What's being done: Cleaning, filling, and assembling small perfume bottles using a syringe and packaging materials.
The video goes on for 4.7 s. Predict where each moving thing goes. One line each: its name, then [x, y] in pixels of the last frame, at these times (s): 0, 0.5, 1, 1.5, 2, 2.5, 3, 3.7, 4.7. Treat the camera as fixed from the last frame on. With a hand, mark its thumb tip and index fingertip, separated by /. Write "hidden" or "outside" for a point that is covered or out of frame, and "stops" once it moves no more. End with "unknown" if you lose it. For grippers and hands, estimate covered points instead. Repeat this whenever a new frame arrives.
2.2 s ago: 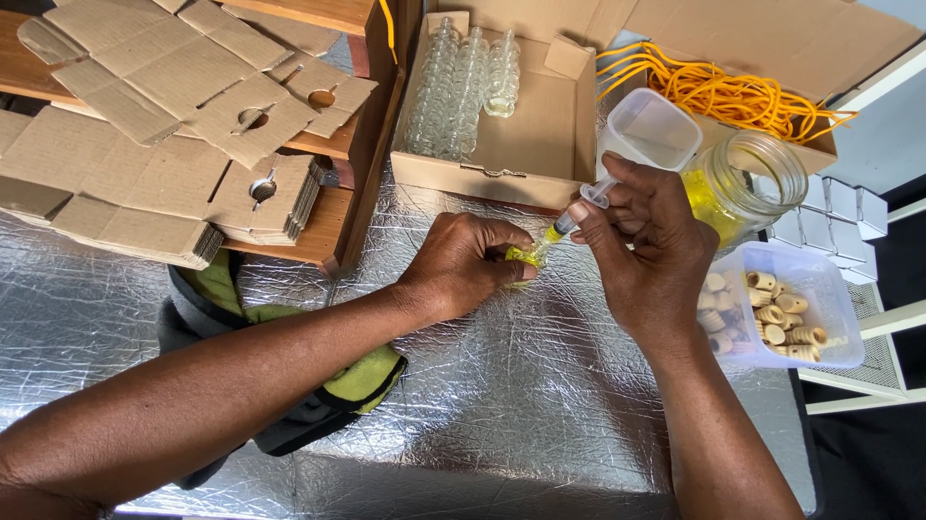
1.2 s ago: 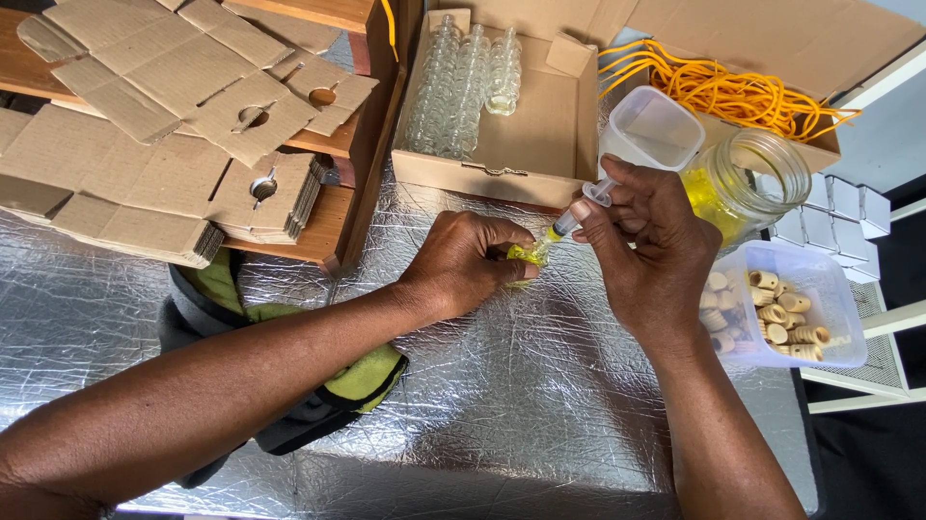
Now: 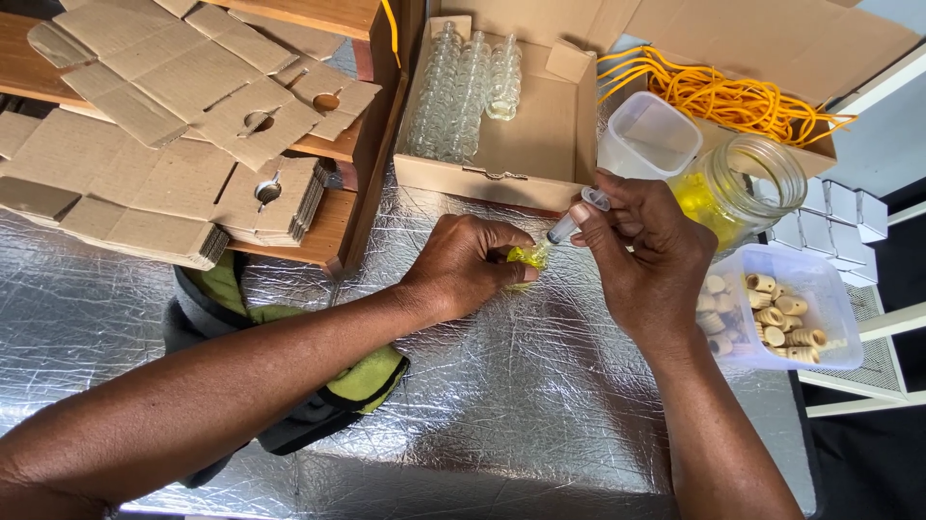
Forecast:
plastic syringe: [574, 218] [614, 201] [658, 180] [891, 114] [810, 152] [784, 164] hidden hidden hidden
left hand: [539, 275]/[539, 249] [527, 264]/[531, 235] [513, 261]/[514, 205] [699, 193]/[667, 176] [765, 139]/[763, 120] [775, 164]/[763, 157] [756, 171]/[760, 161] [749, 172]/[754, 154] [749, 158]/[747, 159]
right hand: [581, 208]/[599, 183] [627, 193]/[674, 151] [664, 174]/[695, 136] [910, 90]/outside [824, 143]/[829, 127] [796, 156]/[797, 140] [786, 169]/[787, 155] [771, 176]/[777, 164] [783, 173]/[781, 168]

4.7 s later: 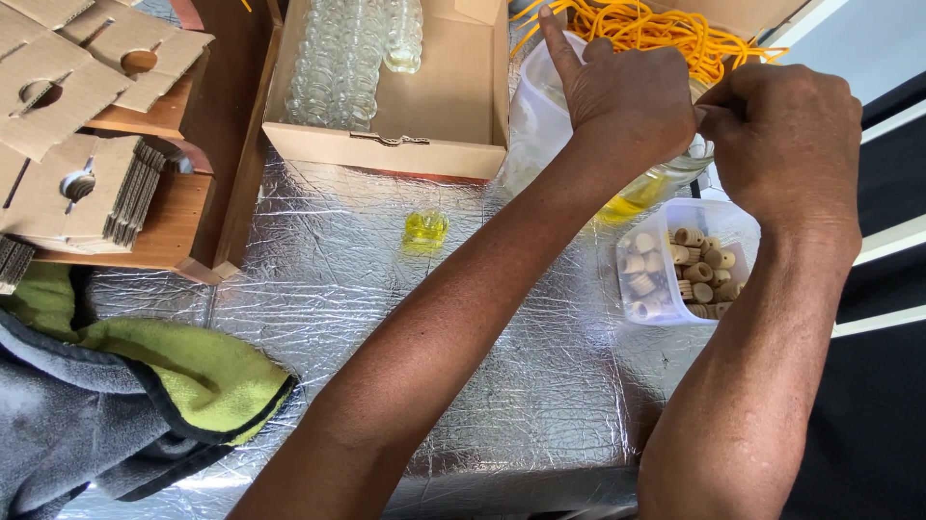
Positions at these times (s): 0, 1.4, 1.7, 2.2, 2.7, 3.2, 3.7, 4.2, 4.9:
plastic syringe: hidden [793, 66] [799, 60] [843, 25] [663, 40] [483, 121] [460, 132] [450, 138] [441, 141]
left hand: [671, 101]/[670, 103] [779, 83]/[731, 116] [777, 72]/[736, 110] [812, 19]/outside [465, 263]/[429, 192] [424, 236]/[422, 210] stops
right hand: [708, 117]/[706, 111] [853, 38]/[828, 51] [842, 24]/[838, 31] [872, 8]/outside [683, 11]/outside [489, 96]/[528, 44] [458, 117]/[493, 61] [444, 127]/[475, 72] [440, 132]/[468, 75]

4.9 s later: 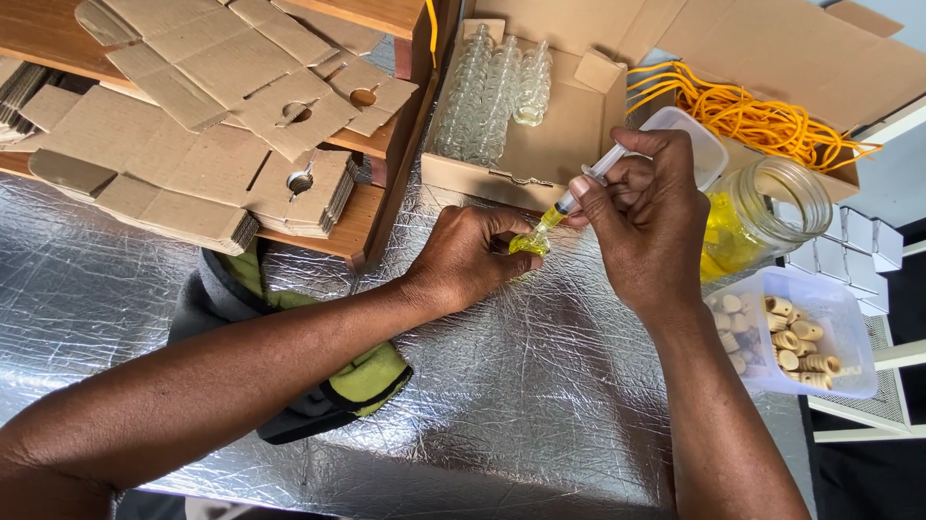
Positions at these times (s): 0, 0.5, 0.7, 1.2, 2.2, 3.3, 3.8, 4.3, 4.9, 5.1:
plastic syringe: [582, 186] [582, 187] [581, 187] [581, 187] [578, 192] [571, 199] [571, 199] [613, 171] hidden hidden
right hand: [584, 179]/[616, 138] [591, 181]/[620, 139] [590, 182]/[617, 141] [586, 182]/[613, 141] [586, 186]/[608, 149] [590, 187]/[601, 161] [590, 185]/[602, 158] [627, 159]/[655, 133] [690, 119]/[698, 90] [693, 135]/[691, 102]

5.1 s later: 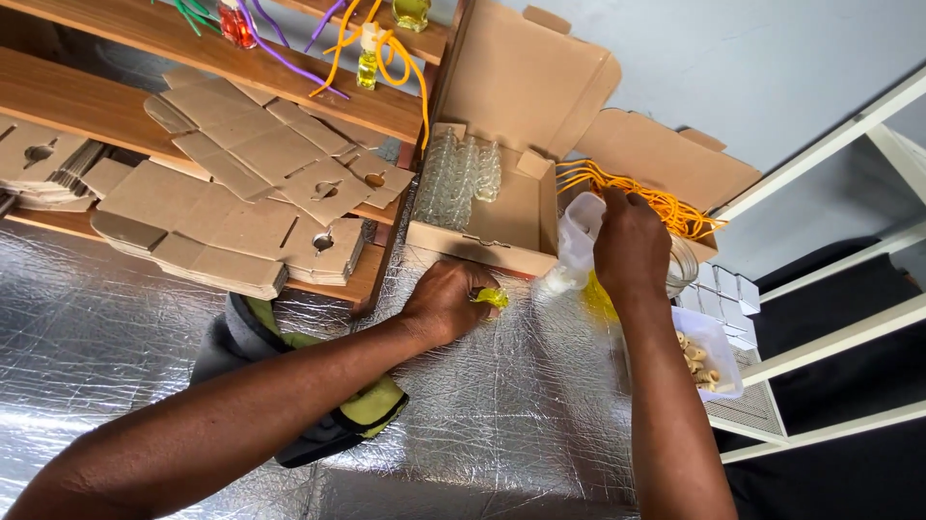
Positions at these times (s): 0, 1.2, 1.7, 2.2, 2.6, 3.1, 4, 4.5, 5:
small clear plastic stopper: hidden hidden hidden hidden [553, 329] [562, 312] [513, 303] [507, 287] [500, 277]
left hand: [492, 314]/[499, 293] [493, 314]/[498, 293] [494, 314]/[500, 296] [494, 308]/[498, 291] [494, 307]/[497, 289] [495, 308]/[500, 291] [498, 319]/[507, 302] [498, 296]/[512, 285] [498, 289]/[504, 284]
right hand: [608, 216]/[605, 194] [572, 268]/[561, 269] [576, 267]/[560, 255] [569, 308]/[551, 299] [563, 334]/[550, 330] [544, 315]/[530, 312] [517, 300]/[506, 291] [509, 294]/[503, 271] [482, 303]/[497, 262]

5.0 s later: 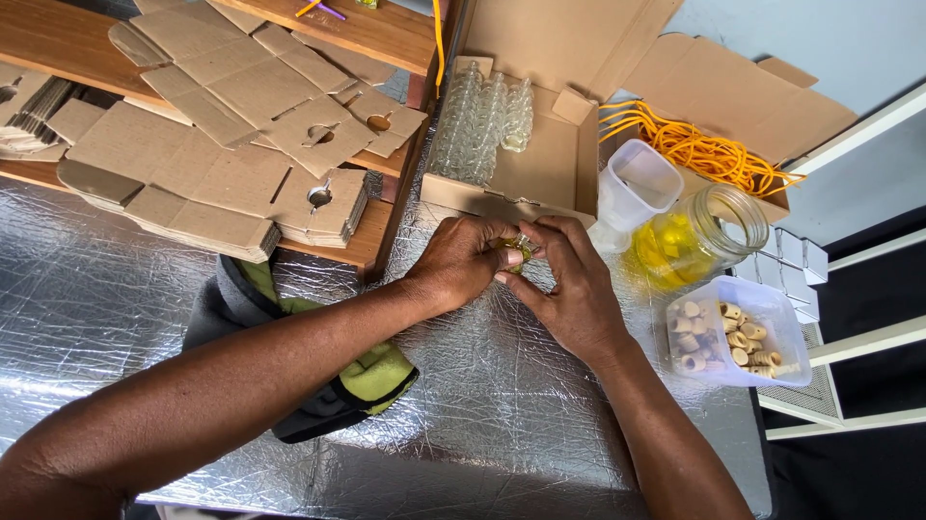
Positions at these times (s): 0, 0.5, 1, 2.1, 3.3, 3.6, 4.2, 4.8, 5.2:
small glass perfume bottle: [514, 251] [513, 253] [524, 206] [505, 253] [508, 259] [508, 260] [510, 224] [430, 384] [534, 322]
gray and green cloth: [299, 361] [299, 361] [318, 368] [526, 359] [517, 368] [511, 366] [479, 348] [366, 367] [366, 367]
small clear plastic stopper: [524, 240] [525, 213] [526, 184] hidden hidden hidden [522, 200] [455, 379] [551, 311]
left hand: [522, 253]/[529, 247] [523, 255]/[528, 244] [526, 211]/[522, 185] [521, 268]/[511, 235] [524, 275]/[533, 253] [510, 274]/[517, 230] [501, 221]/[501, 172] [434, 390]/[451, 350] [537, 326]/[549, 306]
right hand: [503, 269]/[521, 222] [503, 273]/[525, 227] [423, 390]/[425, 415] [531, 248]/[536, 230] [557, 233]/[544, 277] [547, 235]/[540, 284] [527, 256]/[533, 230] [595, 235]/[570, 240] [696, 237]/[692, 225]

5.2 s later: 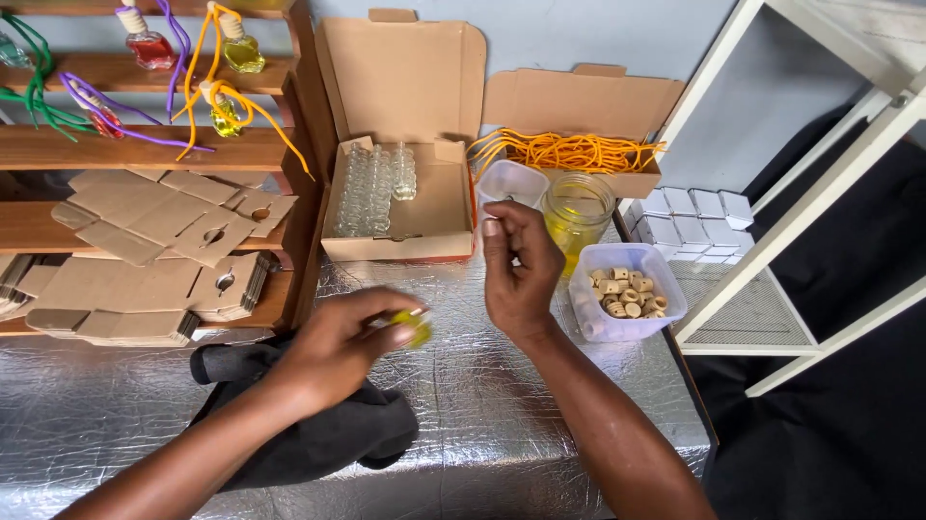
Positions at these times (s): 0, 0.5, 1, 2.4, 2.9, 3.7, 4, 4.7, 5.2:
small glass perfume bottle: [411, 328] [450, 295] [443, 292] [444, 292] [435, 293] [417, 297] stops
small clear plastic stopper: [425, 315] [460, 291] [455, 289] [457, 289] hidden hidden hidden hidden hidden
wooden bottle cap: hidden hidden hidden hidden [626, 271] [518, 326] [556, 283] hidden hidden
left hand: [414, 330]/[426, 312] [447, 298]/[451, 278] [443, 302]/[447, 270] [446, 303]/[450, 275] [454, 291]/[456, 267] [462, 347]/[470, 315] [467, 348]/[475, 315] [465, 336]/[479, 323] [478, 338]/[488, 325]
right hand: [495, 222]/[489, 214] [608, 192]/[619, 175] [575, 290]/[557, 281] [580, 295]/[581, 289] [616, 270]/[606, 269] [529, 321]/[506, 314] [571, 287]/[554, 273] [565, 312]/[562, 305] [615, 277]/[599, 270]

